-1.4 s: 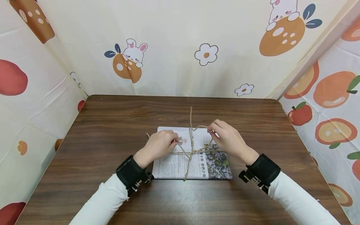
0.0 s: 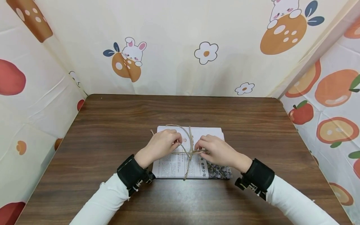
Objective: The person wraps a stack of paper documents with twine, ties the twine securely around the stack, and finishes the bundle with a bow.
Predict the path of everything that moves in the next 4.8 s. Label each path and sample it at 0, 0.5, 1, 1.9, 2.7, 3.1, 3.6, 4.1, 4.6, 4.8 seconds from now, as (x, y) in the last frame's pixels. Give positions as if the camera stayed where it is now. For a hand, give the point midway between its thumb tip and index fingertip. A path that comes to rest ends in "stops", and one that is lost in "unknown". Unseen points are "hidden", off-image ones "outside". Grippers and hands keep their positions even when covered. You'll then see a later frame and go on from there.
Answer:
left hand: (179, 144) (179, 143) (179, 145) (166, 119) (202, 131) (194, 126) (189, 142) (191, 148) (183, 149) (182, 150)
right hand: (198, 153) (196, 149) (204, 140) (208, 142) (209, 142) (209, 140) (209, 138) stops

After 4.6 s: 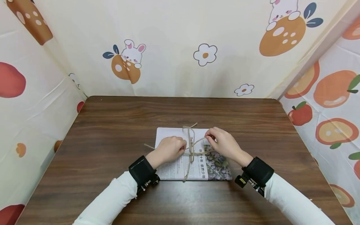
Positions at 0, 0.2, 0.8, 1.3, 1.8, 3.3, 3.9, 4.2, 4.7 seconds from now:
left hand: (183, 150) (182, 151) (193, 147) (200, 145) (197, 144) (197, 144) (196, 144) (195, 137) (197, 138)
right hand: (206, 139) (206, 139) (206, 140) (205, 140) (205, 142) (203, 150) (202, 147) stops

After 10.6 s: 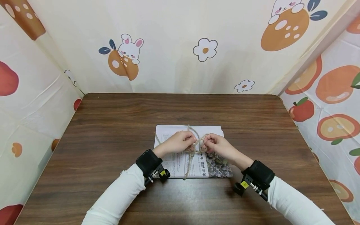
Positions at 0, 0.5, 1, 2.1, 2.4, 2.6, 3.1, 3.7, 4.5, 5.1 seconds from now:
left hand: (196, 143) (190, 144) (185, 145) (160, 145) (151, 146) (147, 147) (158, 148) (184, 155) (174, 153) (171, 155)
right hand: (205, 144) (207, 143) (206, 144) (213, 141) (214, 141) (214, 141) (208, 146) (201, 152) (207, 148) (208, 147)

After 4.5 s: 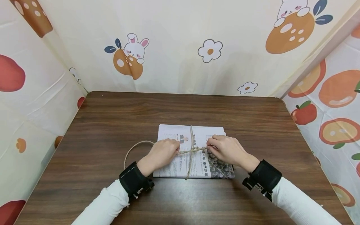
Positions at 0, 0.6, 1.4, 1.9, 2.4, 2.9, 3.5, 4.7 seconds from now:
left hand: (177, 153) (174, 154) (175, 152) (176, 152) (181, 149) (186, 150) (195, 150) (194, 152)
right hand: (210, 148) (211, 147) (210, 149) (212, 154) (215, 155) (216, 146) (218, 133) (195, 135)

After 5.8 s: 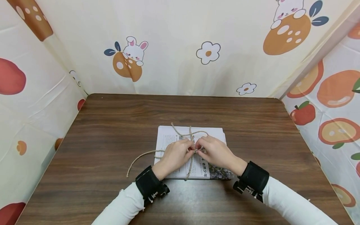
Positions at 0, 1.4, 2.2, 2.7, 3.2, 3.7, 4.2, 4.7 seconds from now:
left hand: (194, 151) (184, 136) (167, 137) (171, 155) (180, 164) (179, 160) (190, 143) (189, 144)

